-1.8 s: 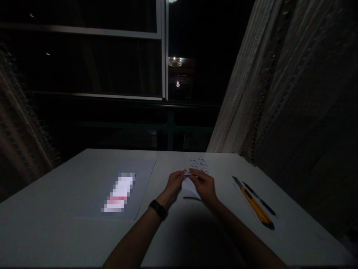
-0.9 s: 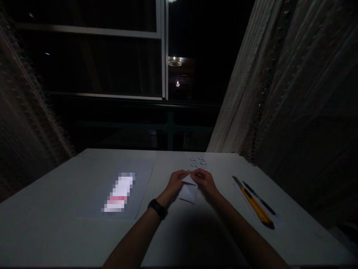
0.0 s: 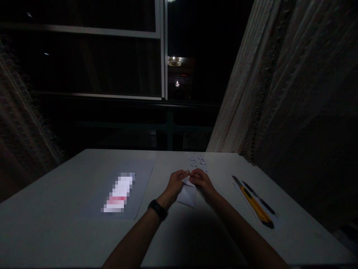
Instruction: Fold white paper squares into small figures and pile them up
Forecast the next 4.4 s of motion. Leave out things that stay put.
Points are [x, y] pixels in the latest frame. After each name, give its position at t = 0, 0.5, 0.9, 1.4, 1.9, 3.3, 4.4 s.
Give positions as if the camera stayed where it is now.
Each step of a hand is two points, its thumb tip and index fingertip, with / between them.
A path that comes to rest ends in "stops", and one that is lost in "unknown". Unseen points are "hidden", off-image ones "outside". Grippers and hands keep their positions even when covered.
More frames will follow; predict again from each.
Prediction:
right hand: [190, 180]/[193, 177] [187, 182]/[192, 185] [191, 175]/[193, 180] [191, 176]/[193, 174] [192, 175]/[193, 176] [191, 178]/[192, 180] [188, 180]/[191, 183]

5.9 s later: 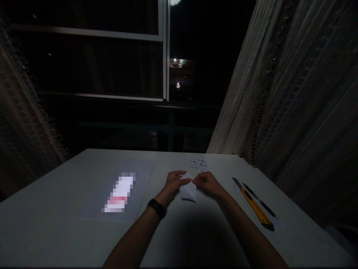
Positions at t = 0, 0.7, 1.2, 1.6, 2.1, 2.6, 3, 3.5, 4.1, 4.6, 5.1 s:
folded white paper: [189, 188] [190, 193] [192, 187] [192, 188] [194, 189] [189, 174] [191, 179] [190, 176] [190, 177] [191, 181] [194, 179]
left hand: [192, 180]/[188, 174] [194, 188]/[192, 173] [192, 177]/[192, 179] [192, 178]/[191, 180] [194, 179]/[192, 183] [183, 168]/[184, 169] [190, 176]/[188, 173] [190, 177]/[187, 171] [189, 176]/[187, 172] [189, 178]/[190, 174] [192, 176]/[193, 179]
right hand: [193, 181]/[194, 184] [191, 180]/[193, 182] [194, 174]/[196, 177] [193, 181]/[198, 174] [193, 183]/[197, 172] [192, 178]/[196, 173] [196, 177]/[194, 170] [193, 178]/[196, 168] [195, 178]/[194, 170] [197, 180]/[195, 173] [198, 176]/[198, 175]

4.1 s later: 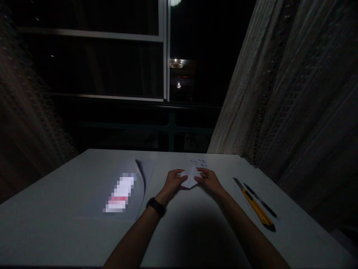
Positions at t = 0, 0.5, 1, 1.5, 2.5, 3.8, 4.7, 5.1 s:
left hand: [189, 176]/[187, 172] [189, 178]/[190, 174] [192, 176]/[193, 179] [187, 173]/[188, 175] [189, 176]/[190, 177] [190, 175]/[191, 171] stops

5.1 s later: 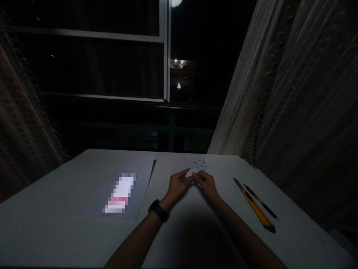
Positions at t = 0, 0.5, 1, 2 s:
left hand: [194, 179]/[191, 170] [188, 173]/[190, 169] [189, 175]/[193, 173] [190, 177]/[190, 173]
right hand: [194, 175]/[193, 179] [193, 176]/[191, 174] [194, 178]/[195, 167] [194, 178]/[193, 172]

